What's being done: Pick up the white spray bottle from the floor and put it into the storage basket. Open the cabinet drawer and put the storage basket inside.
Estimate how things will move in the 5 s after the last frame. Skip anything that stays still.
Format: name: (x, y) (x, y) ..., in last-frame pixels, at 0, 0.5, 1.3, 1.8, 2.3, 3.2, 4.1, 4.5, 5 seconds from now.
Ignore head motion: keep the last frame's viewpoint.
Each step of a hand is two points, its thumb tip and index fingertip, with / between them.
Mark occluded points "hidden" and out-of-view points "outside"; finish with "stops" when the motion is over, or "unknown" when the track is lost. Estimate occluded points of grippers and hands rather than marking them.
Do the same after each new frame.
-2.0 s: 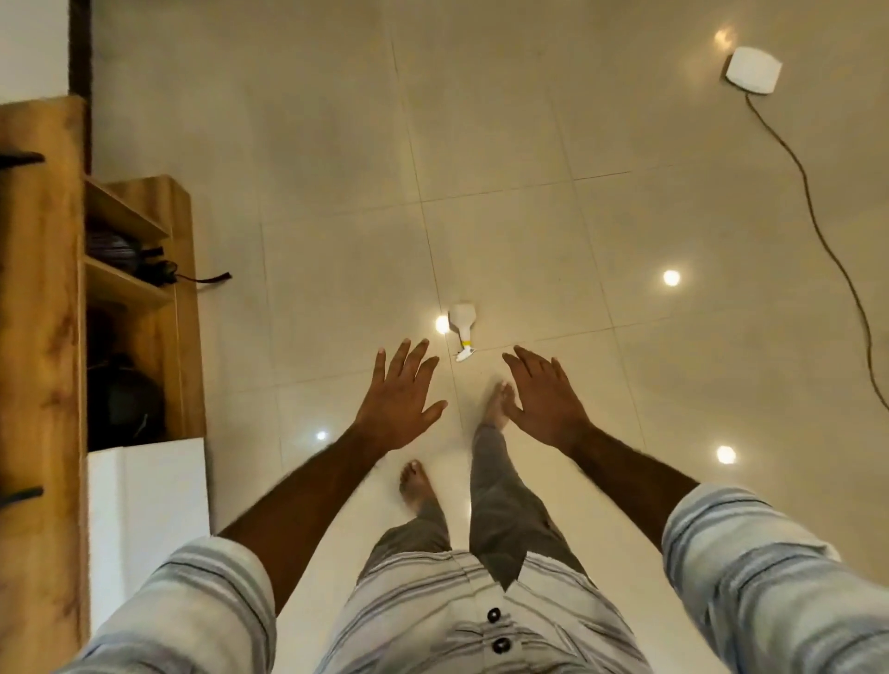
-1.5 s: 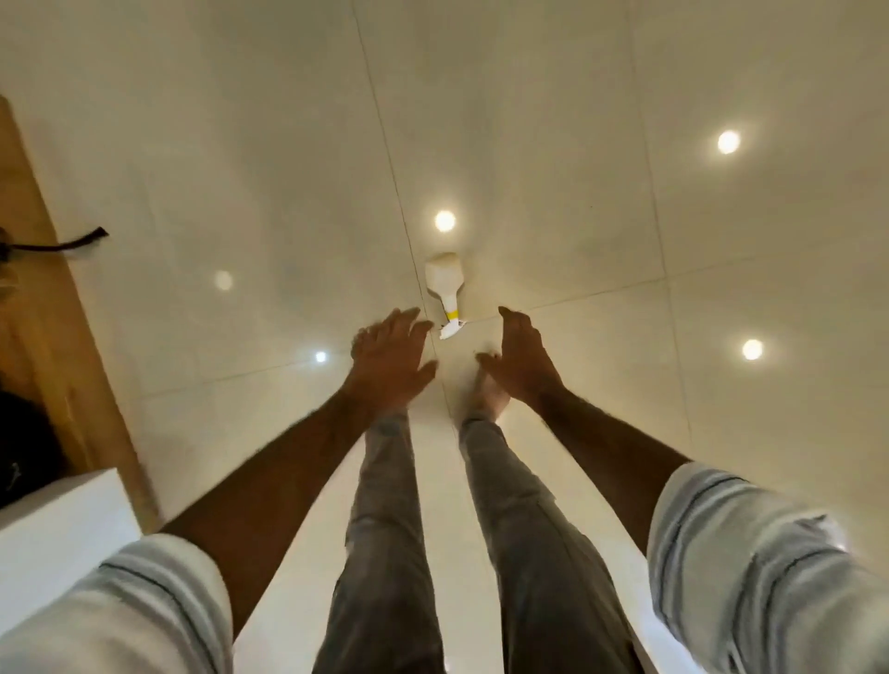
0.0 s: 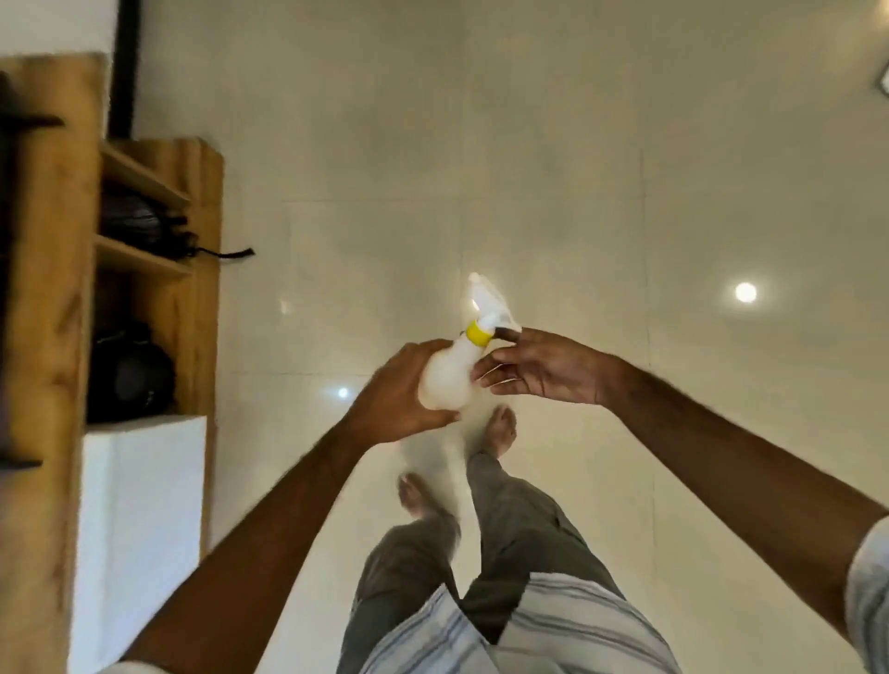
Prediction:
white spray bottle with yellow collar: (456, 366) outside outside outside outside outside stops
left hand: (463, 422)/(450, 349) outside outside outside outside outside outside stops
right hand: (491, 355)/(470, 348) outside outside outside outside outside outside outside outside

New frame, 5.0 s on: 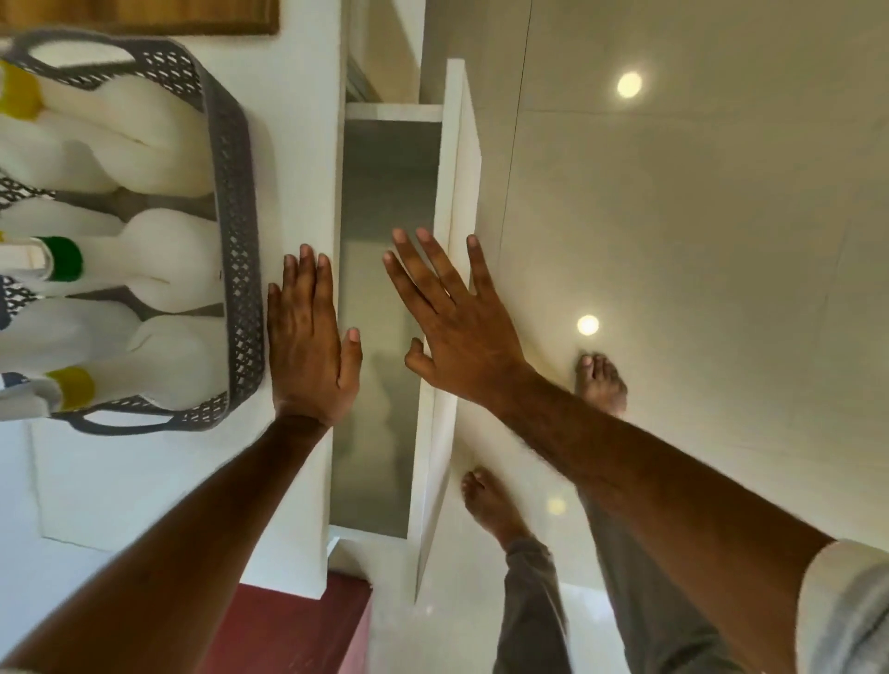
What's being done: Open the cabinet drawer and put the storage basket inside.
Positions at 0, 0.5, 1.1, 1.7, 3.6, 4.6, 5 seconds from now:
white spray bottle with yellow collar: (125, 128) (125, 128) (125, 128) (125, 128) (387, 213) (545, 281) (545, 278)
gray perforated storage basket: (132, 236) (132, 236) (132, 236) (132, 236) (312, 345) (490, 353) (488, 347)
white cabinet drawer: (410, 327) (448, 352) (504, 353) (529, 390) stops
left hand: (356, 320)/(324, 259) (396, 340)/(324, 257) (409, 337)/(323, 256) (262, 464)/(282, 448) (315, 541)/(276, 506) (485, 447)/(453, 443) (485, 428)/(454, 430)
right hand: (408, 339)/(395, 255) (504, 373)/(487, 276) (600, 386)/(578, 286) (328, 245)/(336, 161) (297, 142)/(275, 151) (510, 262)/(490, 244) (512, 254)/(492, 243)

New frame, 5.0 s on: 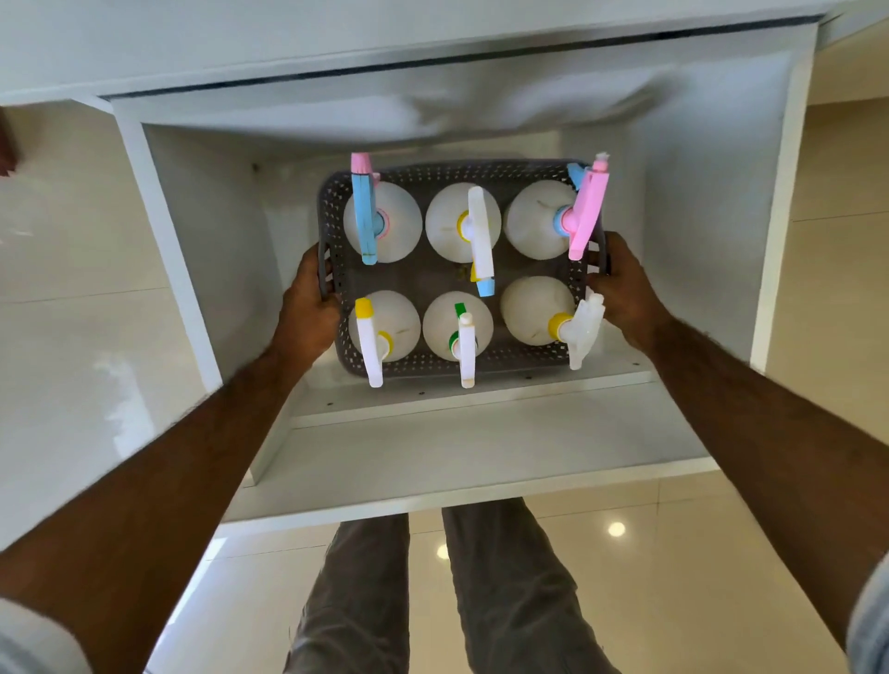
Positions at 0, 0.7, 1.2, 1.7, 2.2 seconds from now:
white cabinet drawer: (465, 347) (465, 347) (497, 366) (505, 290) (490, 182)
left hand: (356, 288)/(336, 247) (352, 472)/(333, 408) (419, 503)/(349, 435) (410, 409)/(322, 330) (366, 244)/(299, 78)
right hand: (576, 276)/(580, 249) (605, 441)/(638, 387) (566, 493)/(611, 402) (563, 387)/(628, 292) (592, 226)/(686, 34)

